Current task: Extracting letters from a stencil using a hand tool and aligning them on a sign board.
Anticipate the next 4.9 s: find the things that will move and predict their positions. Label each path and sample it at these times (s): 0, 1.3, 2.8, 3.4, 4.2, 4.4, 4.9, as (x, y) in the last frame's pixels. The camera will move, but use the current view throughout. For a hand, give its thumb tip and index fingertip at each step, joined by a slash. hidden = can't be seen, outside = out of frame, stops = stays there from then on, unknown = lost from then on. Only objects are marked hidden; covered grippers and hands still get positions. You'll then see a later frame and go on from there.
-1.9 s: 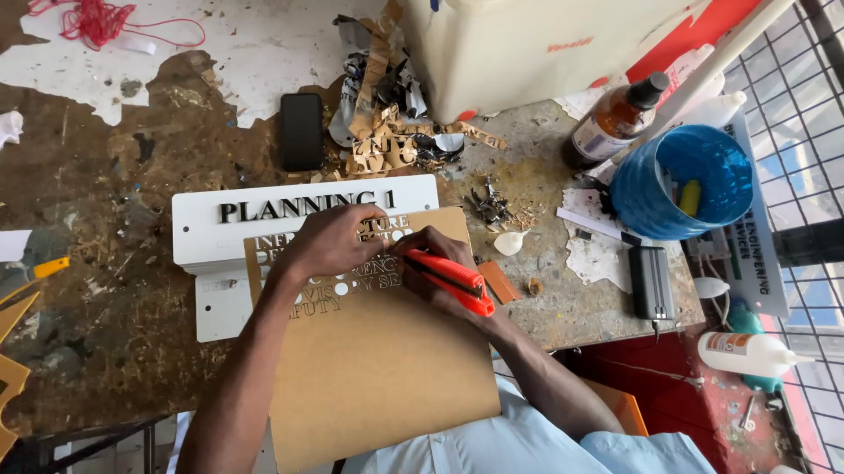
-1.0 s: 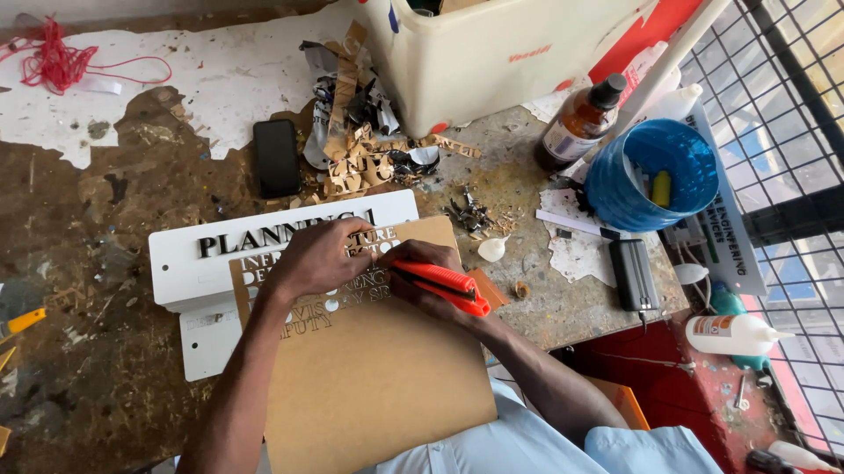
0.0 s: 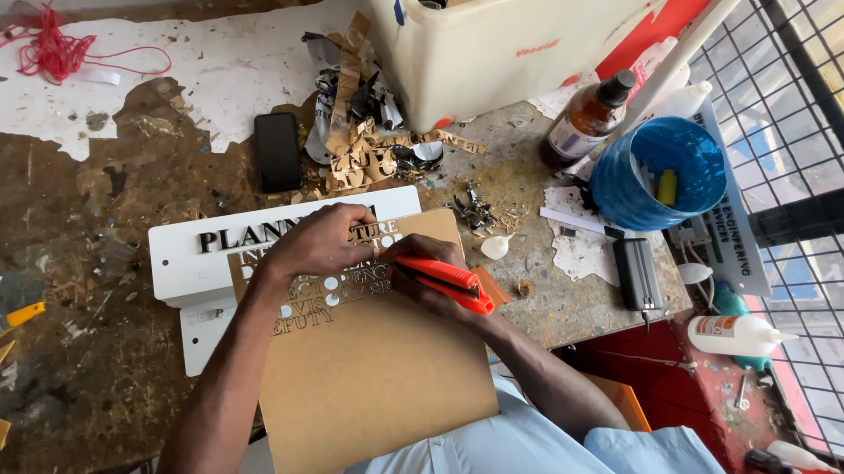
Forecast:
brown letter stencil sheet: (365, 342) (377, 341) (378, 339) (380, 337) (376, 333) (376, 332) (388, 330)
red utility knife: (446, 282) (472, 279) (472, 281) (435, 310) (462, 248) (446, 261) (447, 272)
left hand: (375, 252)/(374, 231) (397, 249)/(398, 230) (392, 244)/(399, 228) (396, 243)/(399, 231) (381, 235)/(391, 228) (379, 234)/(391, 226) (388, 234)/(396, 225)
right hand: (392, 277)/(388, 264) (415, 273)/(412, 261) (415, 270)/(412, 255) (398, 276)/(399, 266) (400, 253)/(403, 239) (395, 266)/(389, 239) (406, 272)/(396, 255)

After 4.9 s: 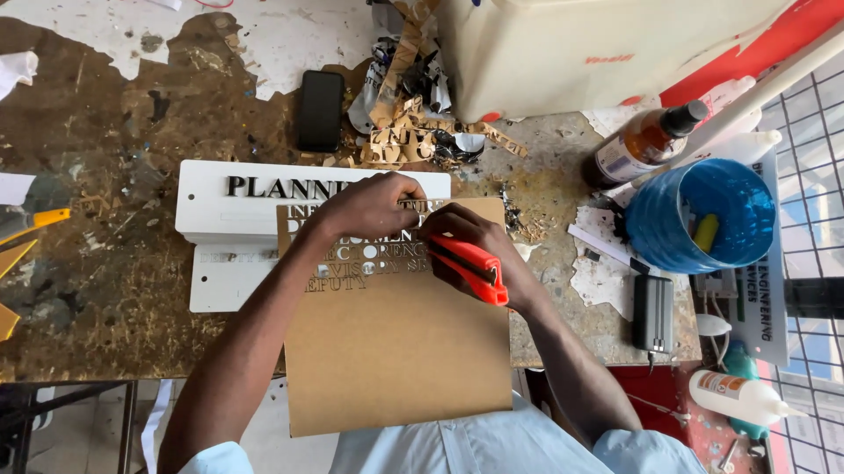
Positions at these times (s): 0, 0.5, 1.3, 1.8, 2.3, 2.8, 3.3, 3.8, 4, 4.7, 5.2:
brown letter stencil sheet: (396, 312) (385, 318) (397, 337) (390, 347) (387, 302) (391, 277) (405, 224) (560, 131) (590, 130) (525, 113) (524, 119)
red utility knife: (468, 267) (444, 283) (464, 315) (531, 347) (521, 309) (523, 281) (569, 269) (682, 239) (689, 233) (640, 185) (636, 244)
left hand: (416, 216)/(424, 209) (408, 229)/(414, 220) (429, 238)/(434, 230) (417, 238)/(420, 240) (409, 211)/(418, 209) (258, 223)/(238, 187) (317, 226)/(307, 216) (466, 124)/(462, 105) (497, 114)/(495, 93) (441, 107)/(432, 97) (440, 155)/(433, 132)
right hand: (427, 259)/(421, 240) (410, 270)/(413, 250) (433, 287)/(428, 270) (485, 308)/(499, 293) (481, 300)/(478, 290) (488, 273)/(483, 264) (531, 258)/(528, 240) (672, 205)/(669, 188) (679, 209)/(671, 190) (630, 159)/(616, 154) (629, 215)/(629, 188)

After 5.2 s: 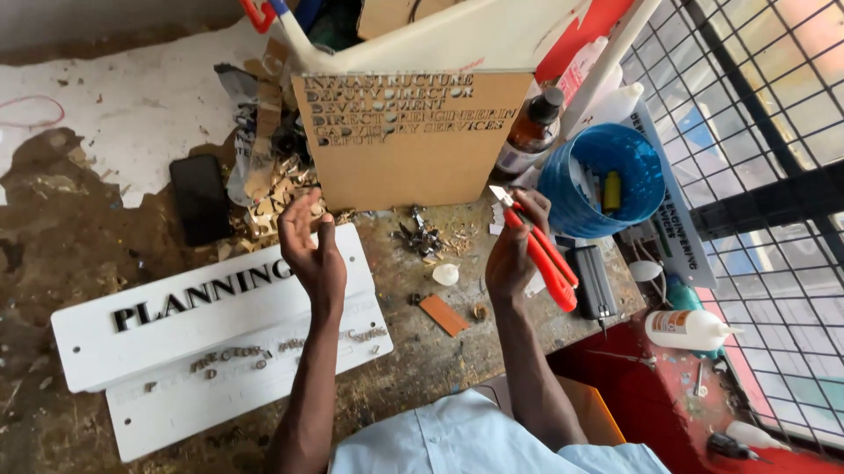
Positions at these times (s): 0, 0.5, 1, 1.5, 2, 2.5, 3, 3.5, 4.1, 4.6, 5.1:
red utility knife: (539, 250) (389, 342) (371, 386) (311, 422) (301, 411) (324, 399) (329, 403) (316, 406) (310, 408) (317, 402) (292, 396)
left hand: (326, 218)/(309, 198) (377, 321)/(377, 309) (349, 377)/(357, 372) (247, 429)/(255, 417) (277, 400)/(280, 394) (267, 418)/(273, 411) (205, 439)/(209, 434) outside outside outside (113, 455)/(117, 448)
right hand: (523, 225)/(518, 195) (394, 323)/(379, 302) (379, 380)/(368, 350) (316, 423)/(302, 387) (303, 422)/(293, 382) (326, 401)/(317, 387) (332, 402)/(331, 383) (319, 400)/(315, 381) (313, 399)/(312, 380) (322, 397)/(331, 370) (293, 398)/(311, 361)

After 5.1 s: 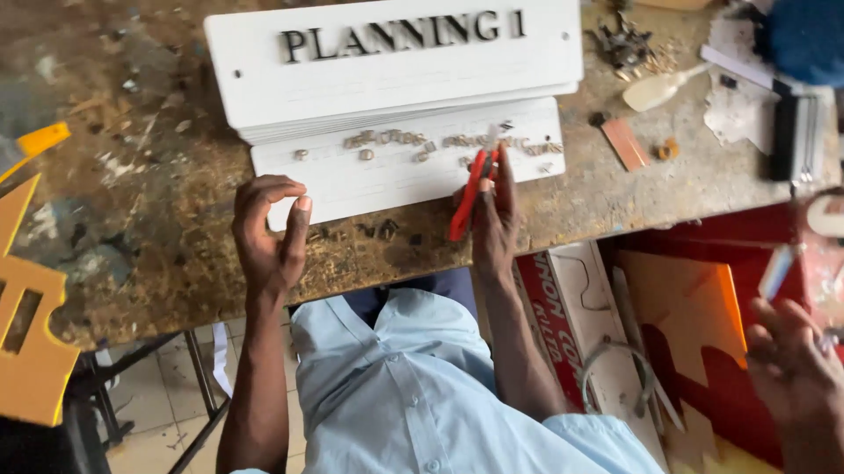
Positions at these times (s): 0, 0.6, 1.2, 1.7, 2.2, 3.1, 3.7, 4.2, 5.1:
red utility knife: (473, 187) (457, 184) (583, 164) (588, 173) stops
white sign board with small letters: (407, 162) (407, 162) (407, 162) (407, 162) (416, 161) (433, 168) (431, 168) stops
left hand: (303, 196)/(304, 193) (320, 199)/(323, 197) (384, 206)/(387, 204) (318, 190)/(324, 188) (260, 180)/(258, 166) (283, 190)/(274, 176) stops
right hand: (484, 183)/(502, 150) (446, 198)/(467, 165) (568, 172)/(592, 152) (485, 197)/(474, 184) (409, 203)/(397, 190) (321, 173)/(318, 163) (313, 175)/(312, 163) stops

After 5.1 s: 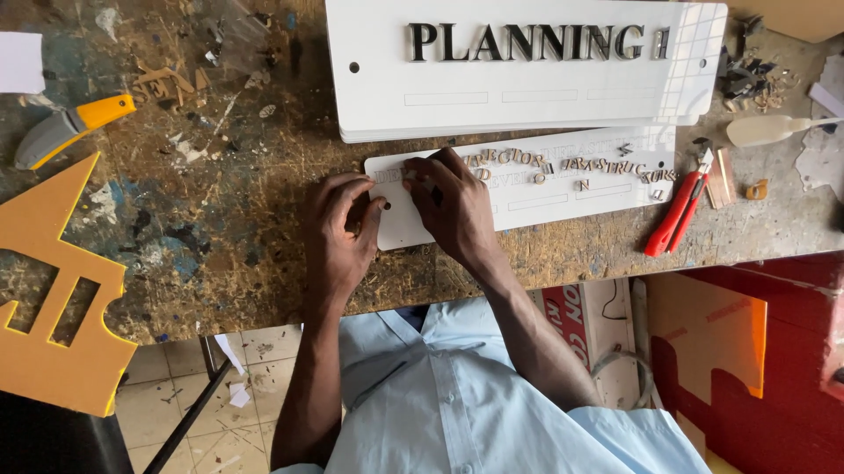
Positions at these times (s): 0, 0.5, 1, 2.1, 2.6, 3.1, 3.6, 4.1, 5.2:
left hand: (380, 197)/(375, 184) (380, 197)/(374, 183) (381, 197)/(375, 182) (382, 199)/(376, 188) (372, 200)/(373, 190) (387, 270)/(395, 258) (363, 286)/(369, 272) (371, 296)/(363, 271) (477, 257)/(471, 249)
right hand: (404, 180)/(404, 169) (407, 180)/(405, 168) (404, 180)/(406, 168) (445, 182)/(435, 167) (500, 230)/(497, 214) (470, 276)/(478, 252) (473, 275)/(485, 247) (477, 268)/(484, 247) (481, 266)/(489, 239)

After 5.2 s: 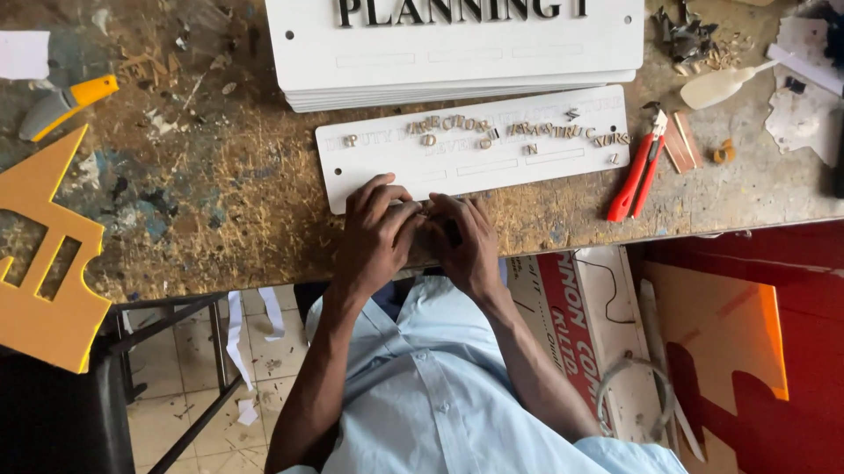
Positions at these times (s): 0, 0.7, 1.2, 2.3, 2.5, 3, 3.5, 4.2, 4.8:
left hand: (423, 217)/(418, 210) (424, 209)/(427, 199) (418, 192)/(418, 183) (413, 188)/(413, 184) (411, 188)/(413, 183) (412, 189)/(413, 183) (410, 189)/(413, 184) (408, 139)/(414, 127) (339, 164)/(339, 150)
right hand: (427, 225)/(431, 196) (452, 212)/(451, 199) (433, 149)/(429, 141) (440, 157)/(434, 149) (439, 157)/(433, 148) (434, 158)/(431, 146) (450, 137)/(443, 125) (457, 130)/(448, 121) (404, 170)/(398, 164)

